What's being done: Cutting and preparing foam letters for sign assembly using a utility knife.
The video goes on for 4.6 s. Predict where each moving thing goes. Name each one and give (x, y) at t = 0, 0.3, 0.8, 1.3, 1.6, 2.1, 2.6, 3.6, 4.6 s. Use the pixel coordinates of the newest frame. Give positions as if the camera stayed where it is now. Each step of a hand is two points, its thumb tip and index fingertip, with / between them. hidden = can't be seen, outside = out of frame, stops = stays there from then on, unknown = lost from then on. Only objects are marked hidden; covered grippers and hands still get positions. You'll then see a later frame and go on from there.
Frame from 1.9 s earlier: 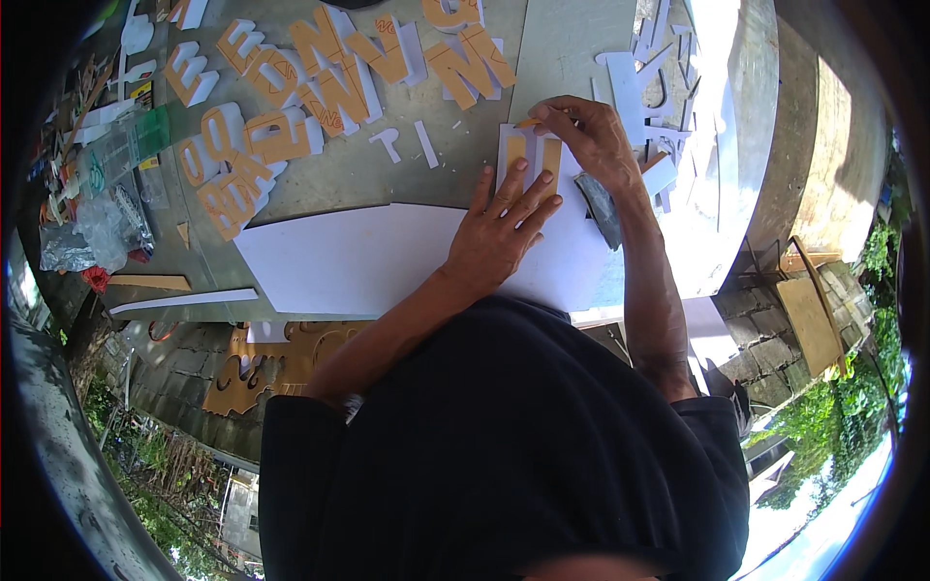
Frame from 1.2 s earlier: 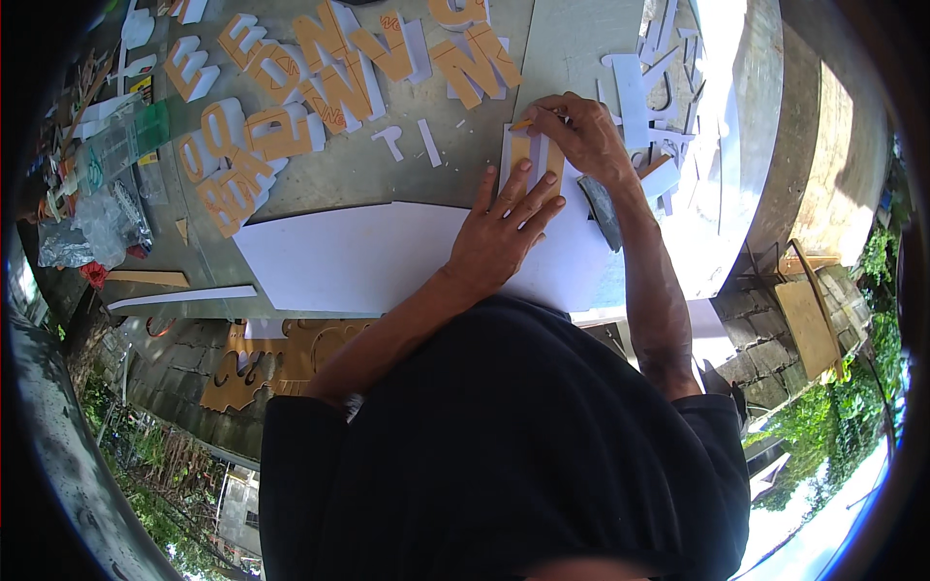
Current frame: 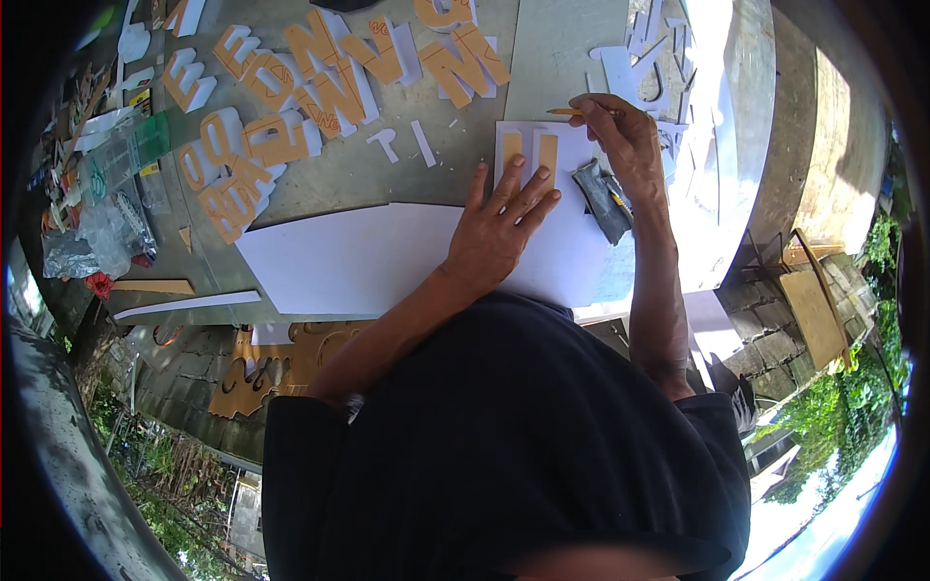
yellow pencil: (567, 112) (576, 141) (562, 137) (557, 167) (560, 135) (552, 191) (553, 165) (522, 207) hidden
left hand: (532, 225)/(554, 196) (526, 211)/(552, 185) (516, 207)/(544, 180) (519, 200)/(538, 175) (514, 193)/(535, 173) (521, 190)/(534, 164) (522, 190)/(534, 165) (549, 198)/(532, 191) (547, 194)/(533, 187)
right hand: (586, 108)/(575, 107) (589, 148)/(582, 141) (567, 145)/(566, 132) (560, 176)/(562, 166) (561, 145)/(561, 133) (550, 205)/(553, 195) (560, 174)/(561, 165) (520, 217)/(526, 209) (555, 198)/(553, 189)

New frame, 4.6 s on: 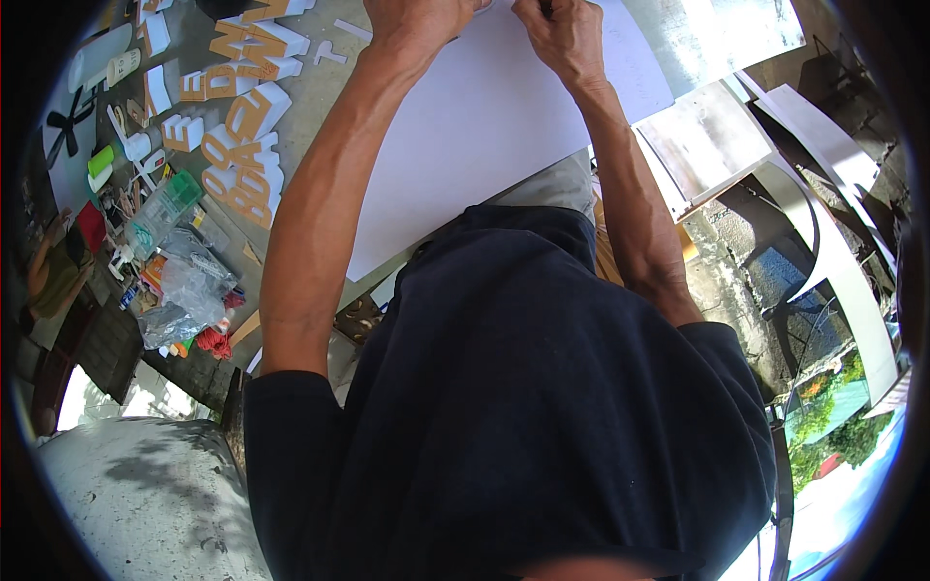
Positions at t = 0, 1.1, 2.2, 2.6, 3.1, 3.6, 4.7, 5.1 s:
right hand: outside outside (446, 1)/outside outside outside outside outside outside

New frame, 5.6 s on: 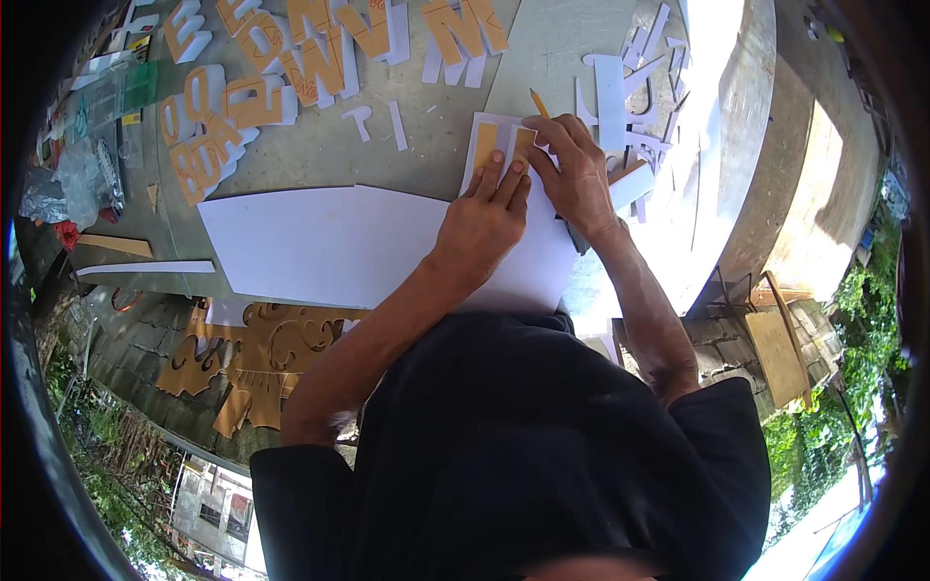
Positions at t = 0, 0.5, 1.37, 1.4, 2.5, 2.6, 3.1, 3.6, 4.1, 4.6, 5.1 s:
yellow pencil: (541, 106) (542, 103) (509, 166) (508, 164) (504, 140) (503, 144) (495, 187) (497, 183) (522, 159) (550, 132) (552, 123)
left hand: (506, 205)/(521, 180) (490, 201)/(490, 140) (483, 206)/(483, 135) (484, 206)/(483, 136) (472, 204)/(480, 135) (472, 204)/(481, 135) (480, 205)/(483, 135) (485, 202)/(488, 134) (496, 203)/(491, 138) (499, 200)/(494, 133) (502, 198)/(498, 134)
right hand: (529, 147)/(530, 124) (520, 150)/(527, 120) (517, 181)/(521, 168) (517, 184)/(522, 170) (486, 178)/(507, 167) (487, 185)/(507, 174) (504, 211)/(511, 204) (510, 187)/(512, 178) (504, 172)/(507, 166) (570, 135)/(568, 122) (511, 160)/(516, 160)

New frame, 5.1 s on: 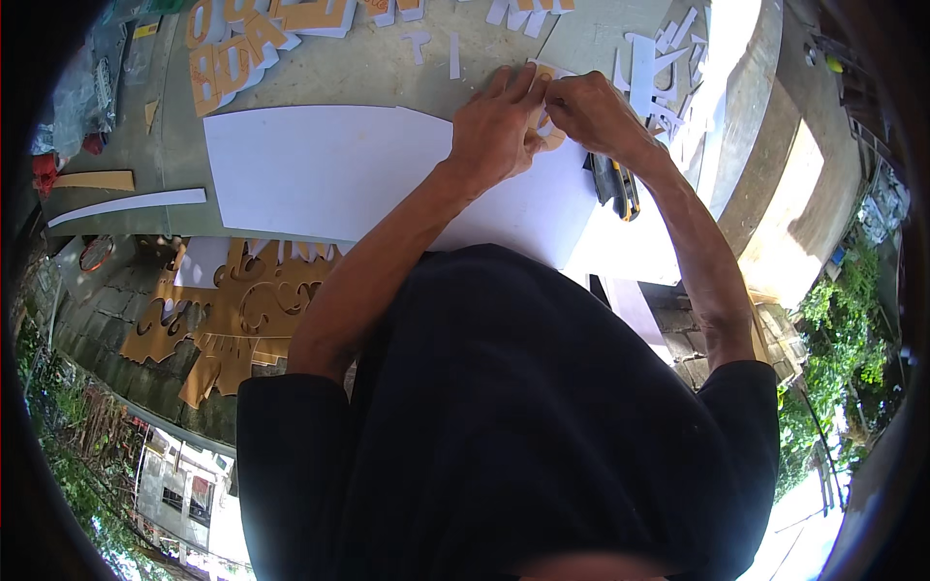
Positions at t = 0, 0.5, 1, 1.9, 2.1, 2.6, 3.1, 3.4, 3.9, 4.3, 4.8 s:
left hand: (537, 142)/(546, 81) (538, 140)/(549, 81) (541, 142)/(539, 74) (529, 114)/(514, 83) (530, 120)/(514, 88) (527, 122)/(517, 93) stops
right hand: (555, 106)/(557, 107) (556, 102)/(546, 102) (638, 76)/(622, 68) (590, 125)/(578, 126) (564, 121)/(569, 109) stops

